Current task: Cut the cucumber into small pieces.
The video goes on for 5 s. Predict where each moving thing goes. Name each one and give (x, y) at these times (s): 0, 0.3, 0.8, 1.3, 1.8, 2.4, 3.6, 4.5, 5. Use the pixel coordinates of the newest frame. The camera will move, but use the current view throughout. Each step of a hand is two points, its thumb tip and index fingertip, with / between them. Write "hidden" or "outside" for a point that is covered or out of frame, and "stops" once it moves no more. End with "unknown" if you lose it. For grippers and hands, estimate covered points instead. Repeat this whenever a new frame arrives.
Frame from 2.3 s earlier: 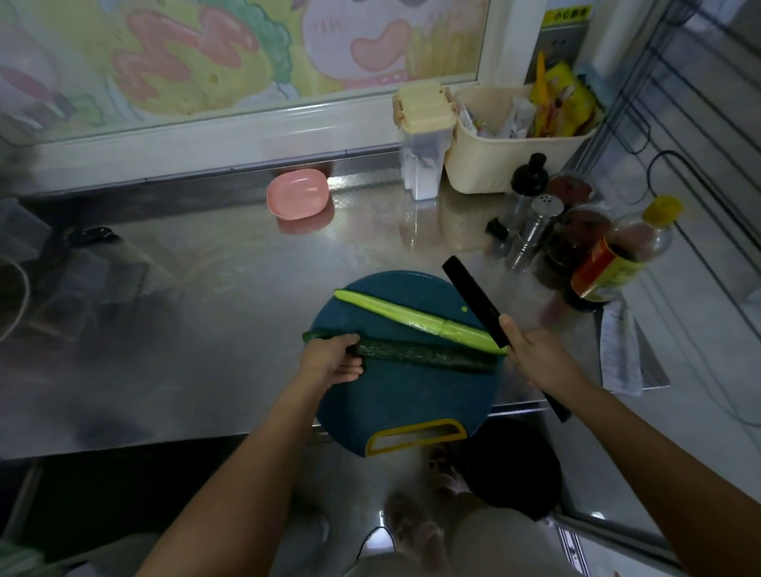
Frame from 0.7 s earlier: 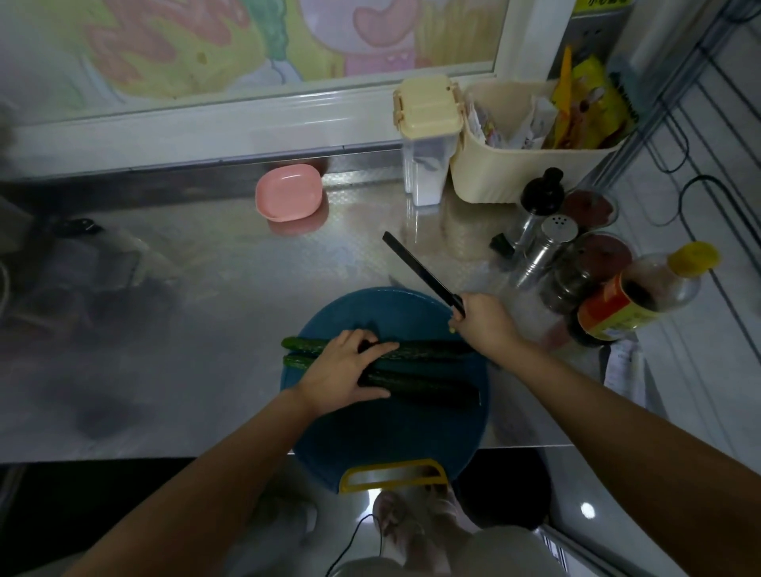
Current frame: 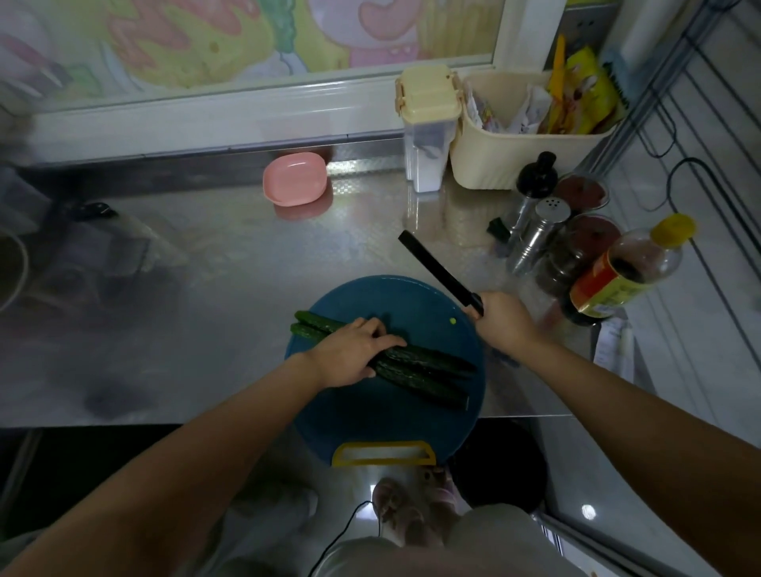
black kitchen knife: (455, 288) (456, 291) (431, 248) (432, 213) (465, 281) (455, 272) stops
round teal cutting board: (385, 369) (385, 368) (372, 342) (371, 302) stops
long cucumber half: (386, 350) (387, 347) (359, 316) (347, 273) stops
long cucumber half: (380, 366) (381, 366) (358, 334) (352, 289) (356, 300) (364, 313) stops
left hand: (379, 368)/(406, 332) (376, 367)/(405, 334) (359, 339)/(373, 297) (362, 291)/(363, 253) (411, 289)/(426, 262) (430, 297)/(437, 271) (430, 298)/(443, 272) (434, 286)/(435, 281) (433, 287)/(434, 281)
right hand: (474, 308)/(477, 316) (469, 326)/(478, 329) (439, 286)/(449, 279) (438, 243)/(445, 242) (466, 289)/(471, 327) (465, 275)/(466, 317) (463, 275)/(464, 312) (468, 279)/(470, 319) (462, 283)/(463, 320)

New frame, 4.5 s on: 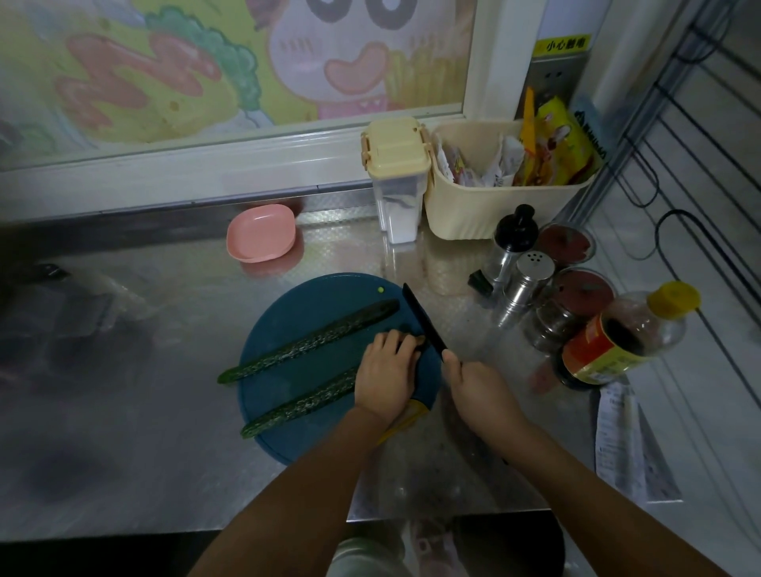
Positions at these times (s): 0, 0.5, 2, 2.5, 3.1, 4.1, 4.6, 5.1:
black kitchen knife: (435, 340) (430, 342) (426, 338) (422, 330) (426, 334) (436, 376) (437, 381) (439, 382)
long cucumber half: (335, 387) (333, 389) (328, 369) (329, 370) (329, 371) (337, 443) (340, 448) (350, 450)
left hand: (411, 351)/(412, 344) (411, 352)/(411, 344) (409, 344)/(413, 338) (405, 348)/(412, 336) (404, 350)/(411, 337) (418, 396)/(420, 386) (420, 398)/(420, 390) (414, 420)/(426, 378)
right hand: (446, 348)/(451, 394) (440, 352)/(444, 393) (438, 345)/(438, 391) (429, 342)/(430, 370) (435, 345)/(435, 386) (453, 390)/(454, 439) (450, 396)/(456, 449) (453, 396)/(460, 445)

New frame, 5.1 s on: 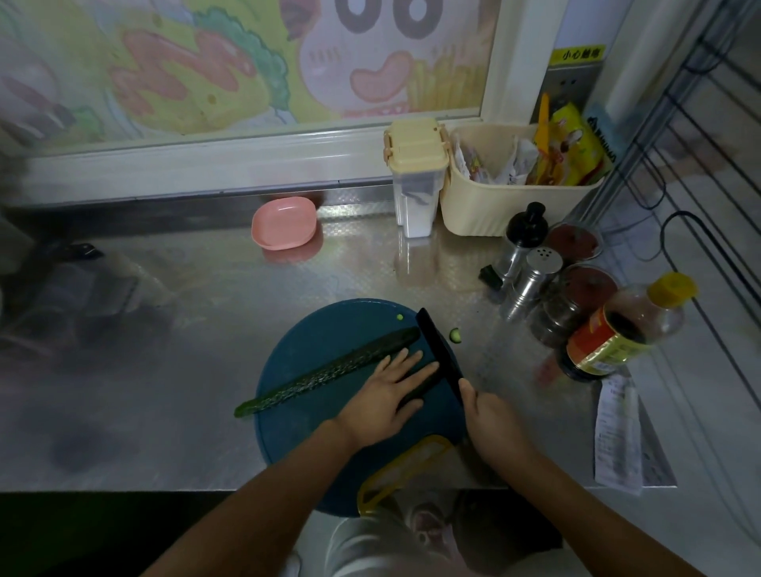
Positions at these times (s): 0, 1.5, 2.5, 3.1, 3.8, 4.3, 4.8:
black kitchen knife: (448, 363) (459, 365) (463, 371) (450, 363) (456, 369) (449, 365) (458, 370)
long cucumber half: (363, 422) (399, 448) (391, 441) stops
left hand: (424, 398)/(436, 360) (454, 407)/(458, 367) (440, 391)/(443, 354) (440, 390)/(441, 352) (439, 390)/(439, 353) stops
right hand: (462, 375)/(466, 423) (475, 381)/(477, 415) (477, 384)/(484, 434) (462, 373)/(471, 413) (470, 380)/(478, 427) (459, 375)/(466, 416) (472, 382)/(475, 430)

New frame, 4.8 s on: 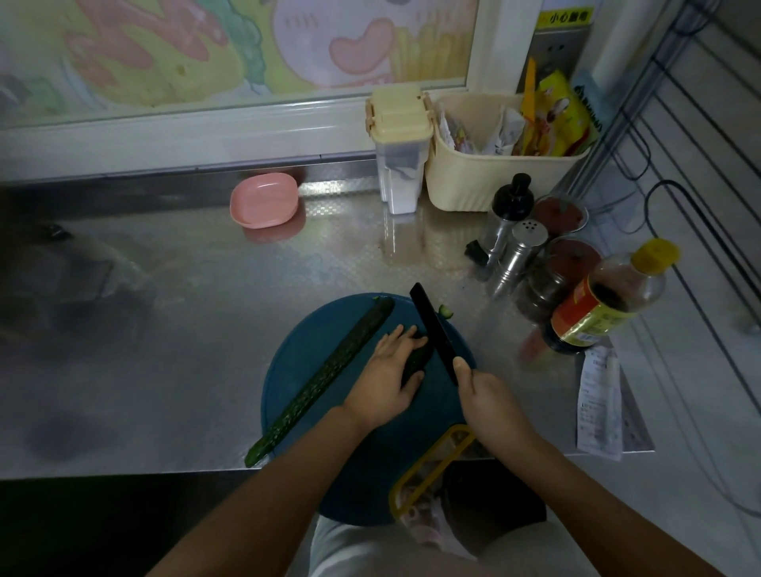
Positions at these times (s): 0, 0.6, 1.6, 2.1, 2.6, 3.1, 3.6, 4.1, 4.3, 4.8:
right hand: (457, 356)/(461, 404) (448, 357)/(456, 403) (451, 359)/(459, 407) (449, 354)/(452, 396) (451, 355)/(464, 404) (442, 352)/(449, 397) (451, 356)/(460, 406) (446, 355)/(460, 403) (442, 351)/(451, 398) (448, 357)/(459, 406)

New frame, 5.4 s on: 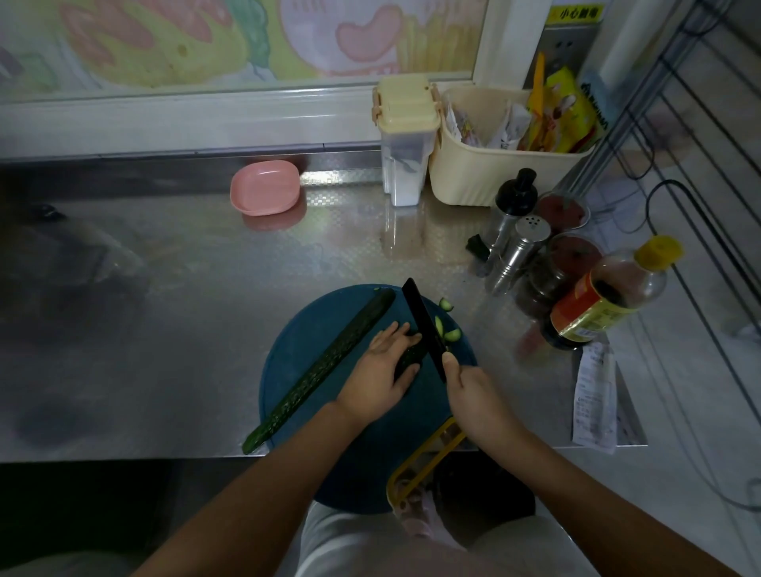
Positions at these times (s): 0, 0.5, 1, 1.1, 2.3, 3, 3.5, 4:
black kitchen knife: (434, 343) (432, 346) (437, 349) (437, 351) (436, 352) (437, 354) (438, 355) (440, 361)
right hand: (444, 352)/(452, 400) (444, 357)/(450, 403) (450, 360)/(457, 408) (449, 361)/(457, 408) (448, 359)/(455, 407) (448, 361)/(461, 411) (450, 360)/(463, 409) (455, 369)/(468, 419)

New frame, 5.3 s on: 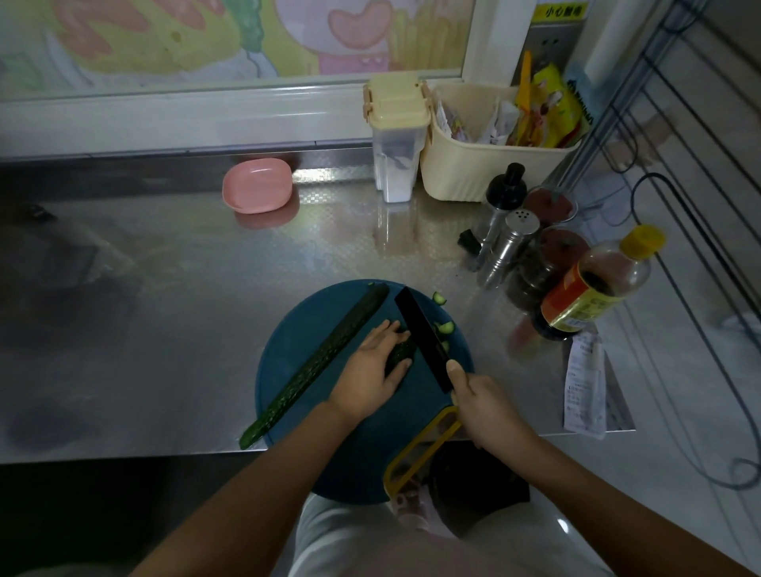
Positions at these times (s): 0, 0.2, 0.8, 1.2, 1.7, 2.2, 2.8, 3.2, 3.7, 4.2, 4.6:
right hand: (448, 359)/(461, 409) (448, 362)/(460, 412) (443, 364)/(449, 413) (445, 364)/(454, 413) (439, 362)/(444, 410) (442, 367)/(447, 411) (447, 366)/(455, 417) (443, 368)/(455, 418) (442, 370)/(455, 420) (440, 369)/(451, 418) (440, 369)/(447, 418)

